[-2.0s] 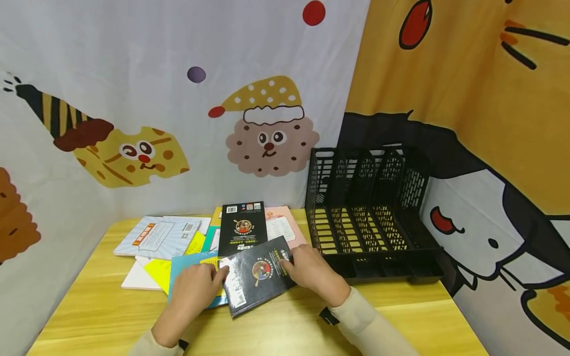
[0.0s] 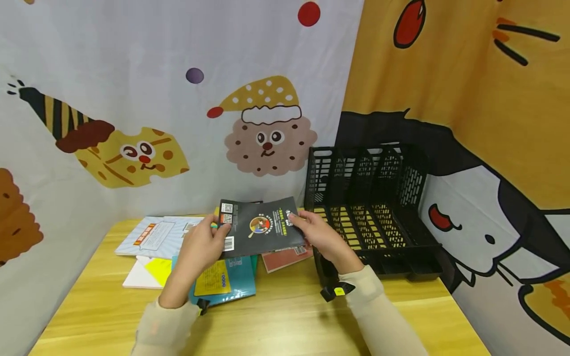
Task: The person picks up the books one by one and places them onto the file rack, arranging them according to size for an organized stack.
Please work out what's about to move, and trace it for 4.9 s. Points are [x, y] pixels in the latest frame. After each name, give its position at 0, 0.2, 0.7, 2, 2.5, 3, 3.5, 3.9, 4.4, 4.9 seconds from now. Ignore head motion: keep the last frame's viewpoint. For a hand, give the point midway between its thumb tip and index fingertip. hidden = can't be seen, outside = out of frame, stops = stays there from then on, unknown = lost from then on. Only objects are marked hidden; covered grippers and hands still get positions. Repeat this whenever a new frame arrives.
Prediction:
black paperback book: [261, 226] [252, 227] [255, 228] [262, 241] [264, 241] [291, 220] [332, 193] [342, 191] [334, 189] [335, 188]
left hand: [226, 225] [218, 226] [223, 223] [242, 238] [243, 237] [262, 243] [290, 249] [313, 242] [322, 235] [322, 239]
right hand: [289, 217] [283, 227] [288, 222] [280, 218] [282, 224] [305, 208] [345, 187] [357, 185] [348, 188] [349, 187]

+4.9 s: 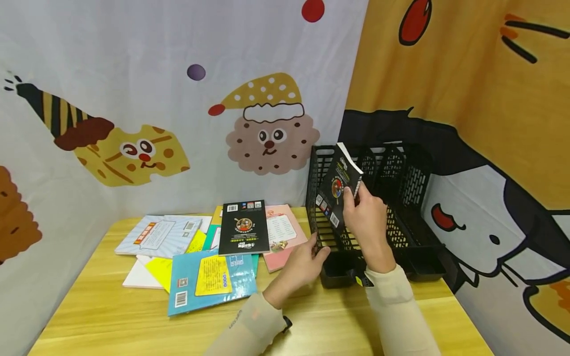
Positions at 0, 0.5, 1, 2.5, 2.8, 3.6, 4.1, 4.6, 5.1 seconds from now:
black paperback book: [338, 187] [328, 194] [327, 196] [319, 199] stops
right hand: [352, 187] [336, 193] [333, 196] [320, 204] [321, 206] [328, 219] [284, 232] [268, 239] [270, 244]

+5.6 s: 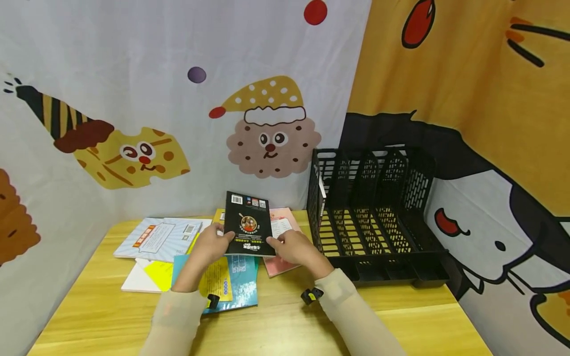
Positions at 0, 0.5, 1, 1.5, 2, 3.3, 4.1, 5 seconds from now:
black paperback book: [248, 224] [255, 218] [253, 230] [251, 228] [257, 230] [252, 220] [261, 230] [273, 226]
left hand: [230, 233] [237, 230] [228, 220] [224, 221] [223, 222] [222, 221] [232, 231] [246, 237]
right hand: [272, 246] [269, 231] [274, 232] [278, 226] [285, 219] [282, 218] [291, 212] [293, 208]

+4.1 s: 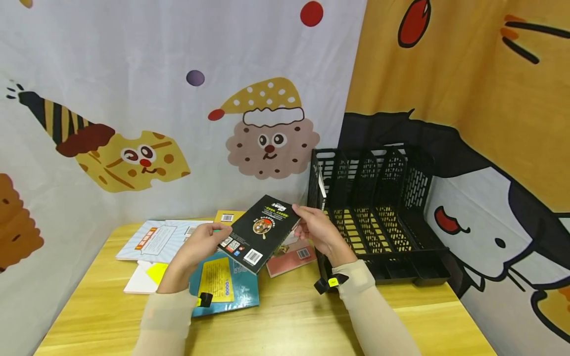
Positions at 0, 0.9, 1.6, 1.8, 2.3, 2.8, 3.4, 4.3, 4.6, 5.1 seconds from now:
black paperback book: [261, 230] [273, 226] [316, 221] [333, 216] [360, 212] [352, 197] [332, 191] [332, 192] [343, 192] [341, 193]
left hand: [233, 232] [246, 237] [272, 242] [285, 239] [313, 240] [319, 242] [325, 246] stops
right hand: [291, 212] [293, 208] [332, 199] [350, 195] [376, 192] [369, 187] [339, 193] [337, 196] [331, 205] [328, 215]

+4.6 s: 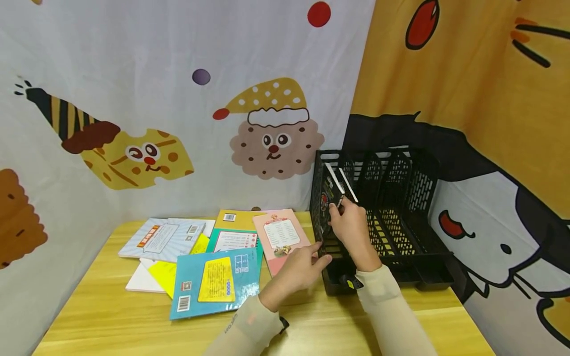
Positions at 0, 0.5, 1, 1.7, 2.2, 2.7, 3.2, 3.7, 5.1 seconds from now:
blue book with yellow label: [216, 283] [216, 283] [216, 283] [216, 283] [216, 283] [216, 282] [217, 283] [216, 280] [258, 237]
left hand: [328, 250] [328, 250] [326, 250] [271, 239] [223, 242] [195, 254] [183, 274] [184, 268] [223, 225]
right hand: [334, 206] [331, 216] [326, 229] [290, 245] [262, 267] [255, 273] [254, 277] [254, 274] [285, 219]

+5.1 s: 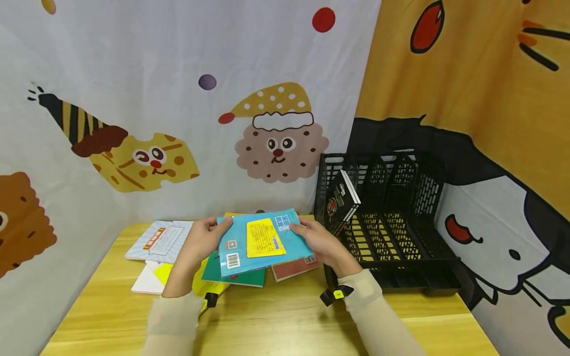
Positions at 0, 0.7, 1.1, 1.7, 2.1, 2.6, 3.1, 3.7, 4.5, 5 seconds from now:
blue book with yellow label: [263, 240] [267, 254] [265, 247] [268, 245] [265, 257] [267, 241] [275, 250] [271, 245] [273, 251] [303, 241]
left hand: [228, 228] [242, 241] [239, 239] [244, 248] [250, 249] [245, 241] [246, 239] [244, 232] [246, 235] [269, 238]
right hand: [289, 223] [290, 226] [297, 224] [295, 221] [289, 224] [286, 229] [284, 234] [282, 238] [287, 239] [315, 231]

